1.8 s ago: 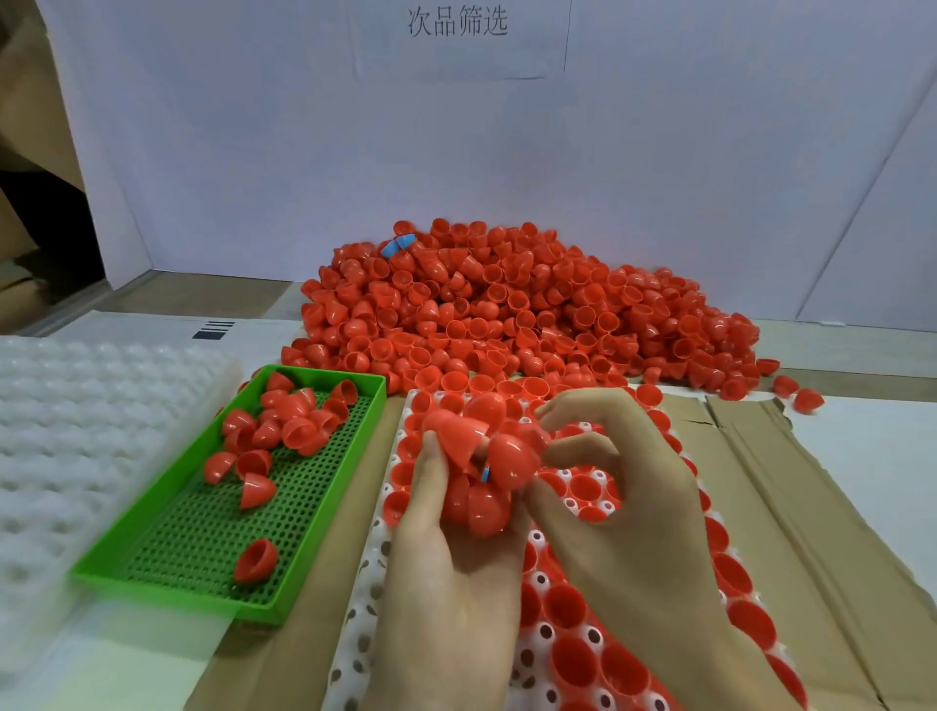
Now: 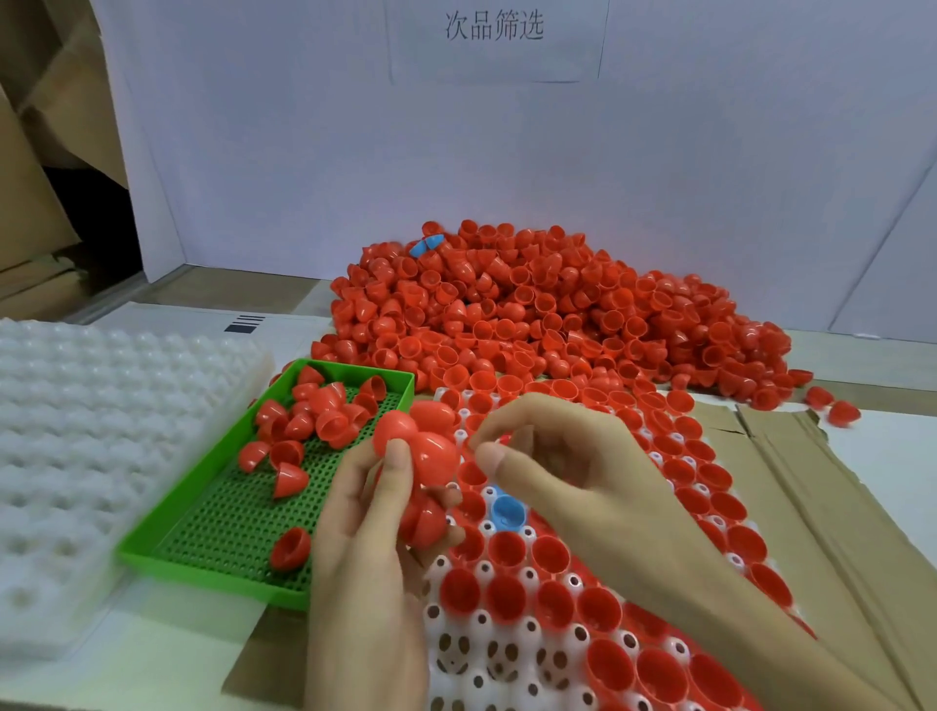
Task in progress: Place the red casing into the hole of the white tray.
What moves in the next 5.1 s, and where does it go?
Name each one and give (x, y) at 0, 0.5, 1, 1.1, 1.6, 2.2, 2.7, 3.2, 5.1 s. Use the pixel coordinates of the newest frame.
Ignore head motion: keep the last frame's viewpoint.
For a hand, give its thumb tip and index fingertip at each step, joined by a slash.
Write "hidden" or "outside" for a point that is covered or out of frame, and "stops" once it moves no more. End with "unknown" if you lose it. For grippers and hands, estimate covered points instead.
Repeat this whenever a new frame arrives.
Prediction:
handful of red casings: (420, 466) (428, 478) (342, 486) (322, 482) (350, 476) (376, 475) (457, 532) (502, 540) (510, 556)
red plastic casing: hidden (485, 478) (480, 476) (471, 493) (415, 572) (418, 569) hidden hidden hidden
red plastic casing: hidden hidden hidden hidden hidden (388, 438) (526, 477) (568, 485) (559, 701)
left hand: (413, 430)/(436, 419) (363, 458)/(419, 456) (314, 430)/(339, 428) (289, 428)/(314, 423) (326, 430)/(351, 438) (368, 440)/(388, 457) (547, 524)/(536, 505) (582, 547)/(578, 481) (505, 510)/(539, 473)
right hand: (476, 446)/(470, 461) (509, 484)/(470, 442) (478, 503)/(478, 466) (468, 509)/(457, 484) (441, 544)/(408, 560) (413, 579)/(400, 555) (535, 435)/(493, 437) (594, 484)/(576, 474) (547, 703)/(494, 644)

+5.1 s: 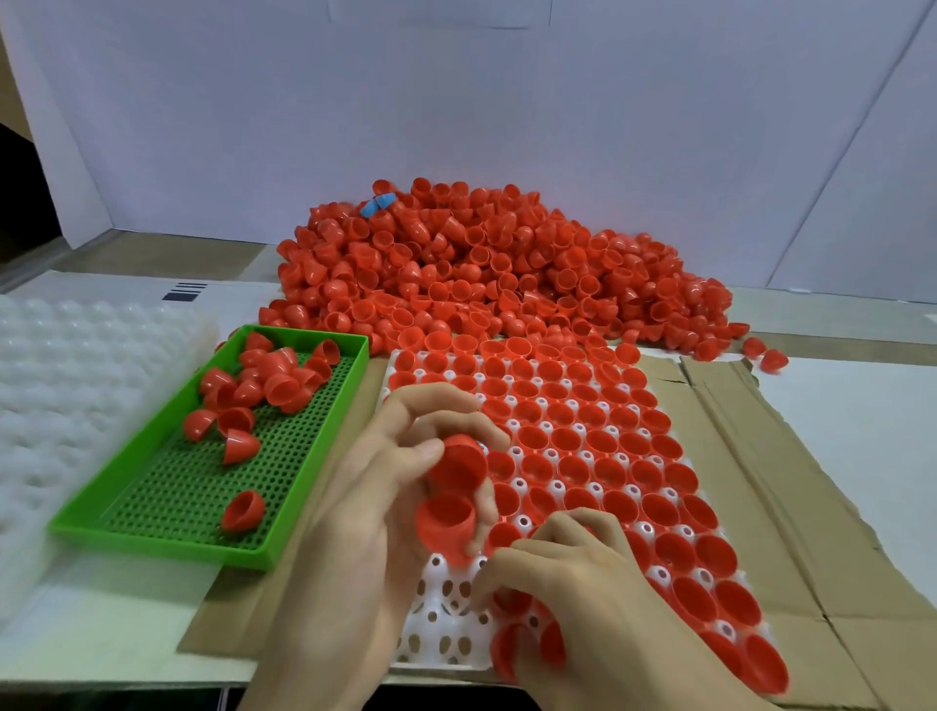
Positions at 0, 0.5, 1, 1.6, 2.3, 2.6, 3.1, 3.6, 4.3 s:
handful of red casings: (452, 494) (508, 477) (495, 450) (494, 481) (503, 425) (474, 404) (242, 391) hidden hidden
red plastic casing: hidden hidden hidden hidden hidden hidden hidden (371, 309) (485, 281)
left hand: (446, 451)/(480, 416) (479, 443)/(488, 421) (466, 437)/(461, 417) (485, 417)/(492, 424) (497, 479)/(490, 399) (455, 446)/(440, 390) (274, 390)/(257, 380) (379, 319)/(368, 298) (480, 270)/(489, 271)

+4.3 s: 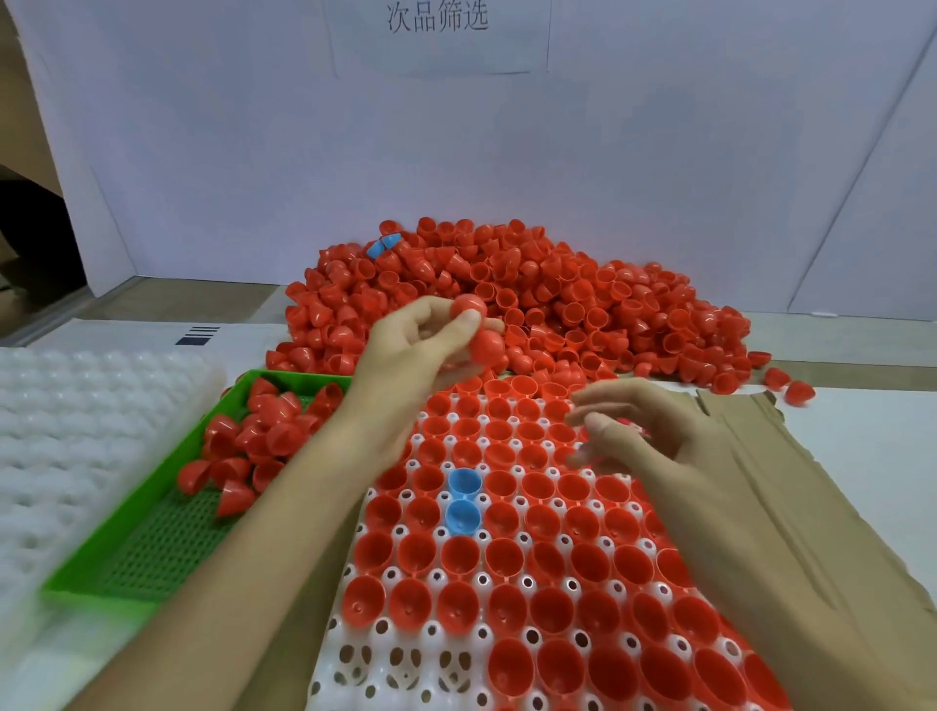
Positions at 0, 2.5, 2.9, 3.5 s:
red plastic casing: (477, 330) outside outside hidden
right hand: (587, 415)/(574, 404) (425, 706)/(433, 667) (549, 411)/(546, 421) (542, 348)/(540, 336)

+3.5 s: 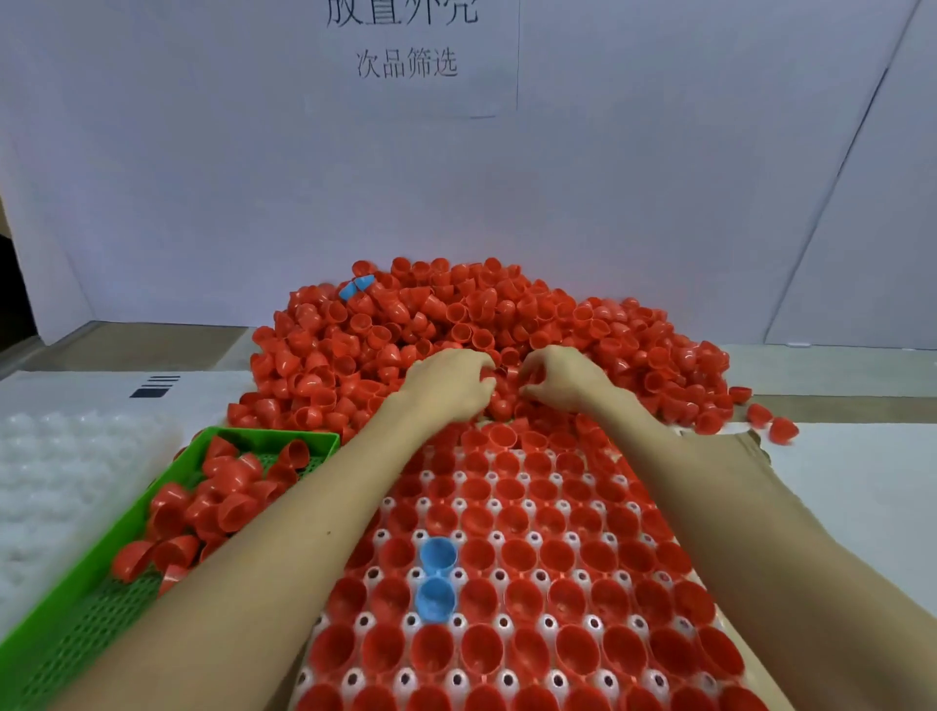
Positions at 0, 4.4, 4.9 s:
red plastic casing: (488, 384) hidden (346, 624)
right hand: (522, 390)/(519, 377) outside (422, 644)/(387, 670)

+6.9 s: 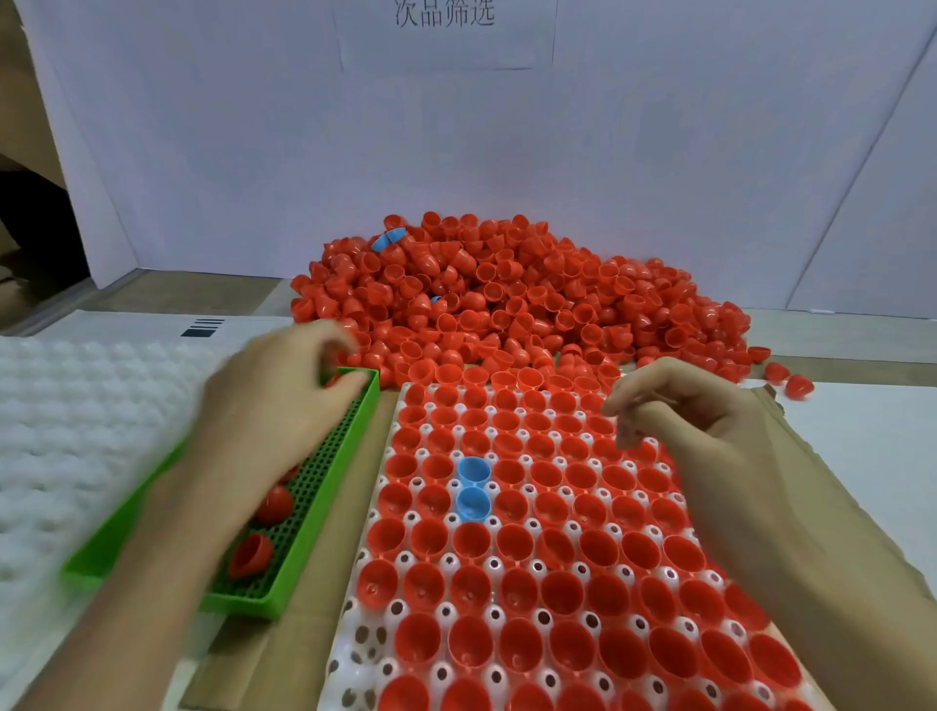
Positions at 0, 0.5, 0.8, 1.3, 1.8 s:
red plastic casing: hidden hidden (499, 310) (550, 406) (533, 452)
left hand: (368, 374)/(364, 358) (507, 344)/(485, 334) (489, 322)/(503, 312) (529, 413)/(580, 361) (521, 421)/(542, 409)
right hand: (630, 410)/(609, 415) (620, 432)/(614, 434) (651, 424)/(643, 424) (602, 378)/(573, 368) (540, 450)/(556, 433)

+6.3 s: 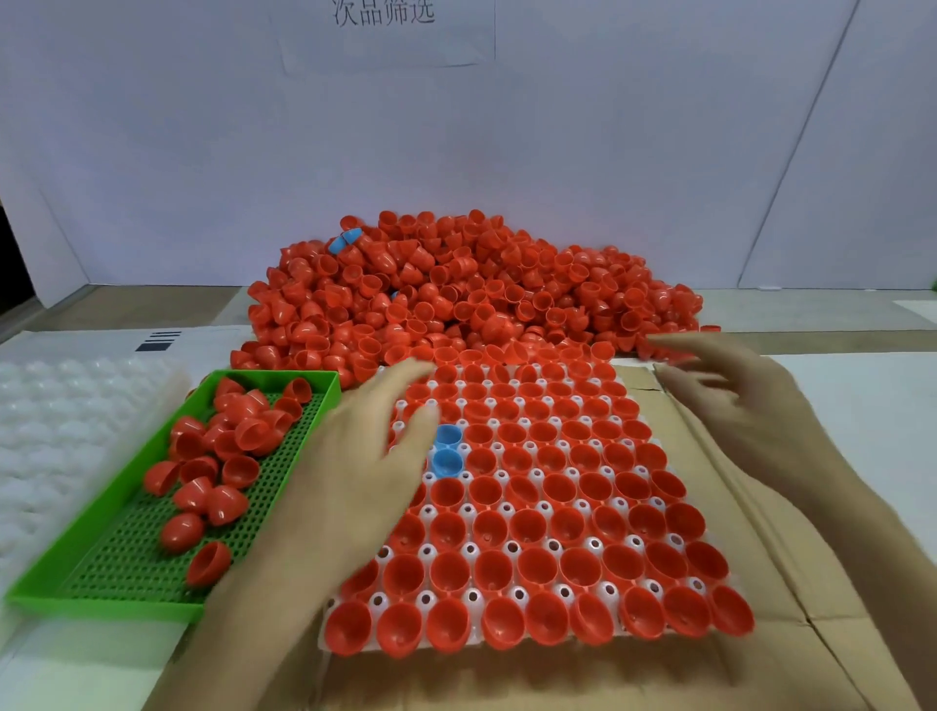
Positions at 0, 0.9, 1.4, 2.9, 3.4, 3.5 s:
red plastic casing: hidden hidden hidden (498, 357) (398, 354) (397, 355)
left hand: (441, 391)/(446, 347) (521, 370)/(520, 347) (496, 318)/(508, 295) unknown
right hand: (657, 367)/(642, 335) (593, 341)/(580, 336) (596, 332)/(585, 330) (492, 345)/(487, 348) (378, 358)/(389, 359) (381, 359)/(387, 360)

